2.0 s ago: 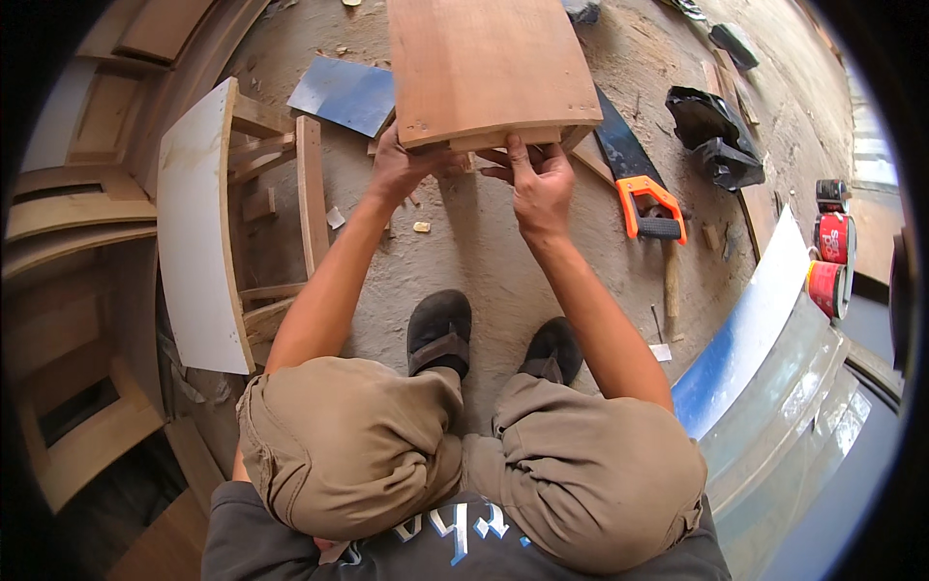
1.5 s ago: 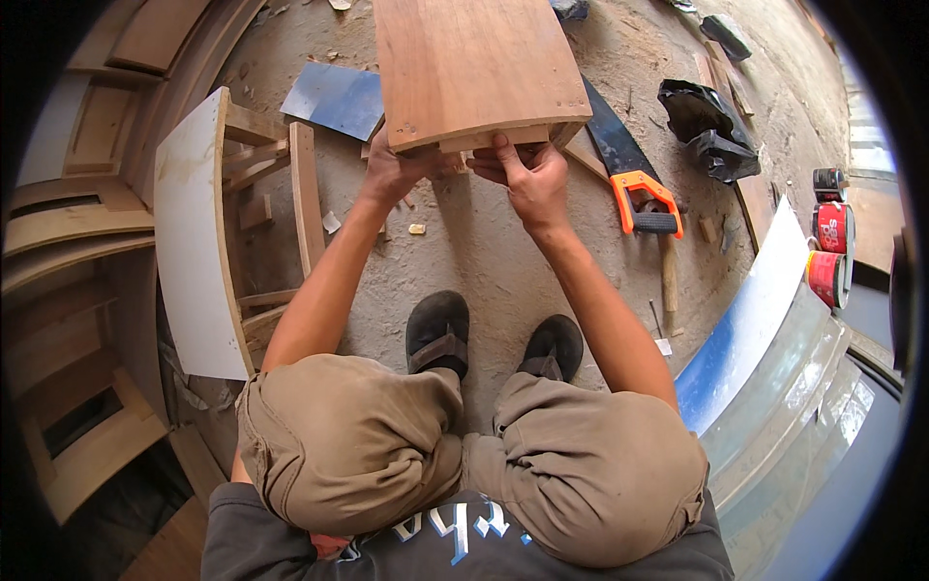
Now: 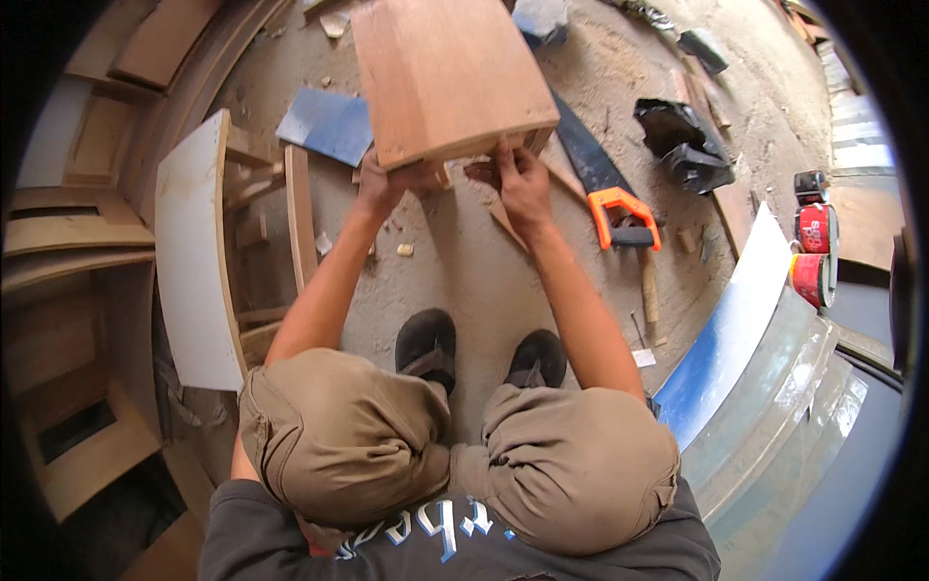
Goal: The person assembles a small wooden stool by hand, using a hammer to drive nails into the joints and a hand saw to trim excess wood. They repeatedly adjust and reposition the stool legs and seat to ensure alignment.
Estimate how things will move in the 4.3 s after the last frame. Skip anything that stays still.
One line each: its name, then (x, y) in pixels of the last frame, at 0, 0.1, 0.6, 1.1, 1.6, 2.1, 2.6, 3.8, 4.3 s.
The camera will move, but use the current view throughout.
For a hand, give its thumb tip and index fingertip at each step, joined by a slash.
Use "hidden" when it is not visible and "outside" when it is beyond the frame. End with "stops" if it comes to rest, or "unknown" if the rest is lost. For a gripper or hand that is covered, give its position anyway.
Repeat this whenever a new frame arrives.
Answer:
small wooden stool: (450, 84) (457, 76) (449, 49) (439, 72) (429, 111) (440, 105) stops
claw hammer with wooden handle: (649, 283) (649, 283) (649, 283) hidden hidden hidden hidden (689, 279) (707, 223)
hand saw with orange handle: (601, 177) (601, 177) (601, 177) (601, 177) (601, 177) (601, 177) (601, 170) (625, 204) (625, 204)
left hand: (432, 165)/(423, 143) (438, 165)/(428, 142) (416, 109)/(402, 93) (364, 12)/(371, 39) (372, 44)/(380, 70) (448, 24)/outside (436, 40)/(458, 1) (441, 50)/(469, 9) (443, 51)/(467, 9)
right hand: (501, 140)/(484, 147) (505, 144)/(497, 150) (498, 98)/(530, 83) outside/(528, 50) (531, 29)/(497, 62) (526, 28)/(503, 59) (639, 200)/(647, 199) (683, 300)/(694, 292) (684, 251)/(678, 242)

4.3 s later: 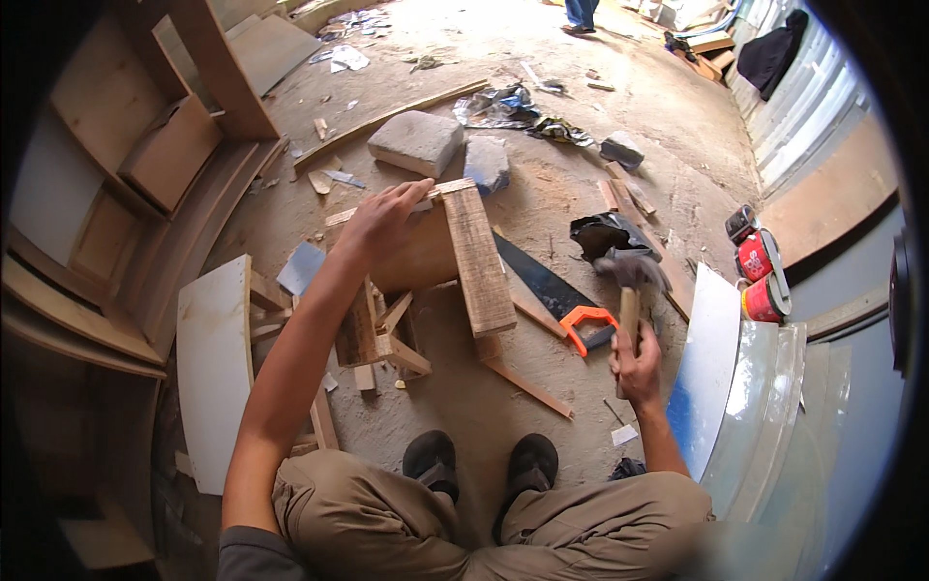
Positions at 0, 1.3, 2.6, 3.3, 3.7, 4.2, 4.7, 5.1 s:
claw hammer with wooden handle: (630, 302) (446, 202) (491, 221) (497, 228) (487, 232) (475, 234) (484, 188) (457, 201)
left hand: (417, 217)/(431, 181) (412, 212)/(434, 178) (431, 206)/(438, 185) (427, 206)/(426, 189) (339, 144)/(383, 144) (423, 201)/(407, 172) (402, 214)/(401, 200) (407, 213)/(404, 197)
right hand: (622, 330)/(618, 326) (509, 202)/(497, 220) (494, 240)/(496, 242) (493, 239)/(497, 242) (496, 238)/(500, 244) (501, 235)/(500, 241) (530, 197)/(537, 203) (514, 205)/(518, 210)

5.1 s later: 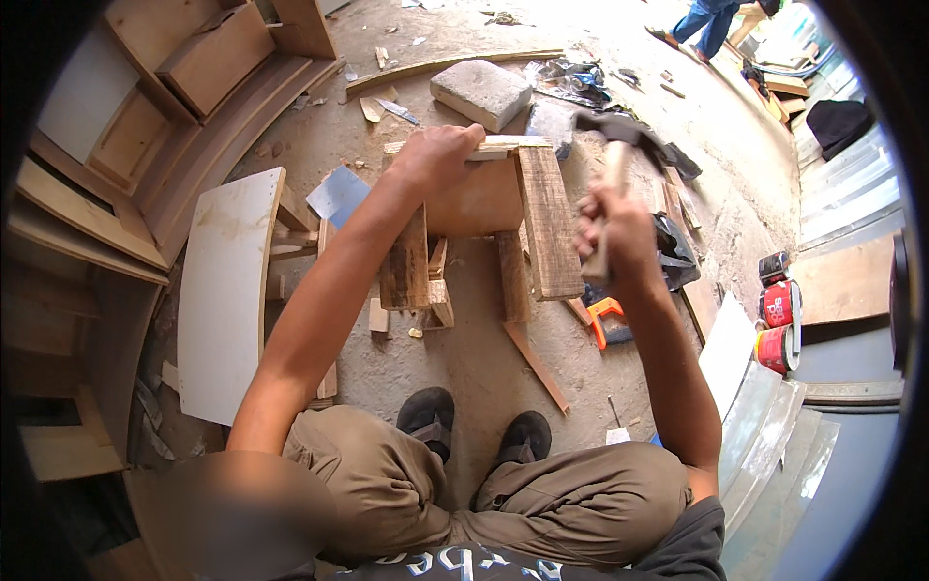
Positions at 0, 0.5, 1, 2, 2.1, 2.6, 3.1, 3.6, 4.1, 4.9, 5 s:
claw hammer with wooden handle: (615, 167) (608, 126) (550, 159) (586, 143) (617, 145) (617, 177) (635, 184) (634, 210) (657, 198) (479, 151) (472, 155)
left hand: (469, 159)/(469, 143) (479, 165)/(464, 147) (495, 187)/(463, 148) (494, 176)/(461, 143) (493, 173)/(471, 135) (493, 147)/(484, 133) (493, 169)/(455, 155) (498, 137)/(471, 149) (358, 128)/(364, 156) (406, 145)/(440, 157) (406, 146)/(440, 157)
right hand: (593, 182)/(594, 189) (592, 152)/(589, 156) (556, 198)/(565, 178) (580, 188)/(593, 170) (604, 185)/(617, 170) (604, 209)/(612, 201) (615, 219)/(627, 212) (617, 235)/(618, 240) (642, 222)/(636, 226) (490, 199)/(499, 165) (490, 195)/(498, 161)

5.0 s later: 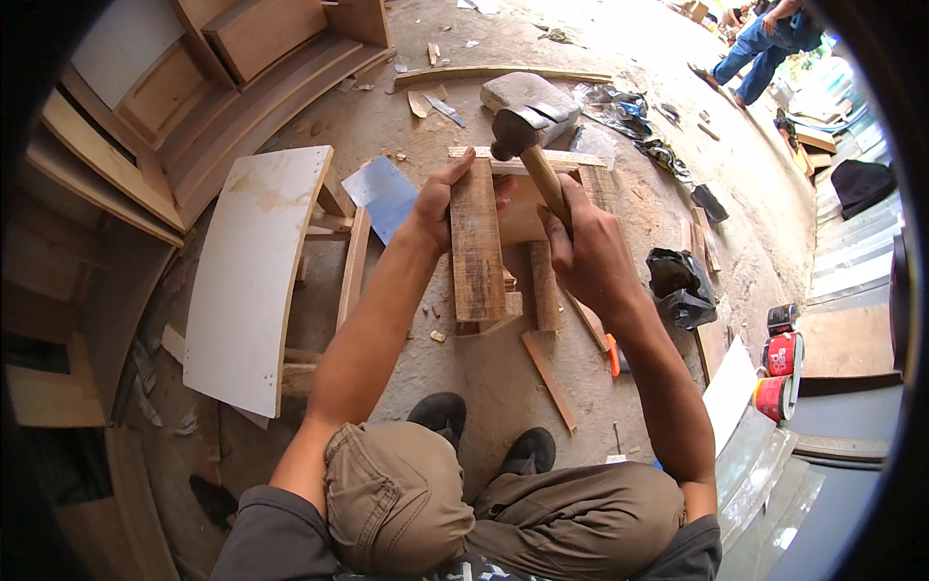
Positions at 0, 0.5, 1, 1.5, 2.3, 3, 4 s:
claw hammer with wooden handle: (539, 170) (534, 172) (616, 170) (618, 168) (545, 268) (557, 248) (572, 328)
left hand: (468, 147)/(498, 164) (469, 148)/(499, 164) (471, 150)/(495, 171) (464, 154)/(492, 169) (468, 162)/(490, 170) (463, 165)/(485, 173) (554, 187)/(538, 143)
right hand: (551, 212)/(562, 180) (546, 212)/(556, 180) (617, 206)/(628, 213) (615, 199)/(625, 209) (548, 267)/(531, 270) (554, 244)/(534, 246) (558, 345)/(558, 340)

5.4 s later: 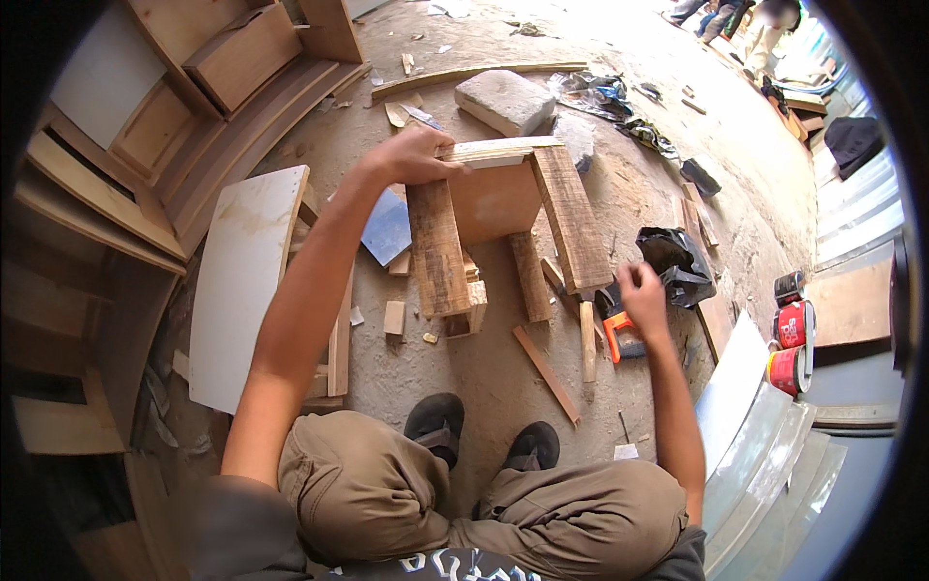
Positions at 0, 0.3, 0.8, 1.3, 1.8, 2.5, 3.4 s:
small wooden stool: (496, 215) (502, 214) (495, 171) (487, 193) (496, 203) (498, 210) (524, 204)
left hand: (469, 176)/(443, 162) (474, 174)/(452, 160) (462, 167)/(460, 127) (460, 249)/(460, 226) (474, 274)/(480, 224) (463, 282)/(471, 232) (500, 278)/(515, 241)
right hand: (617, 267)/(622, 272) (577, 158)/(576, 194) (568, 184)/(569, 167) (542, 262)/(550, 237) (551, 280)/(560, 255) (527, 366)/(538, 351) (596, 257)/(598, 253)

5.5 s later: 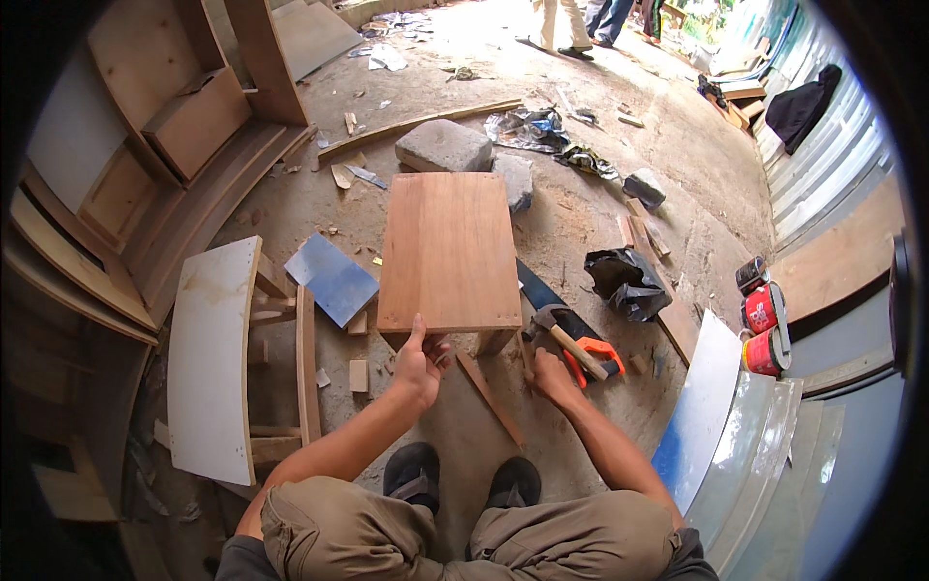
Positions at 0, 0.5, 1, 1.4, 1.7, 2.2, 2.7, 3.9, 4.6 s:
pale narrow wood strip: (524, 353) (505, 410) (448, 364) (450, 368) (545, 376) (574, 385) stops
left hand: (416, 315)/(436, 324) (416, 319)/(429, 330) (410, 314)/(420, 330) (401, 315)/(418, 332) (402, 314)/(430, 327) (396, 328)/(414, 341) (362, 374)/(346, 367) (521, 277)/(525, 261) (525, 259)/(526, 255)
right hand: (526, 373)/(539, 364) (508, 437)/(509, 421) (449, 388)/(456, 370) (454, 395)/(459, 378) (557, 399)/(564, 386) (519, 371)/(532, 370) (501, 361)/(507, 357) (640, 254)/(651, 257) (651, 259)/(639, 254)

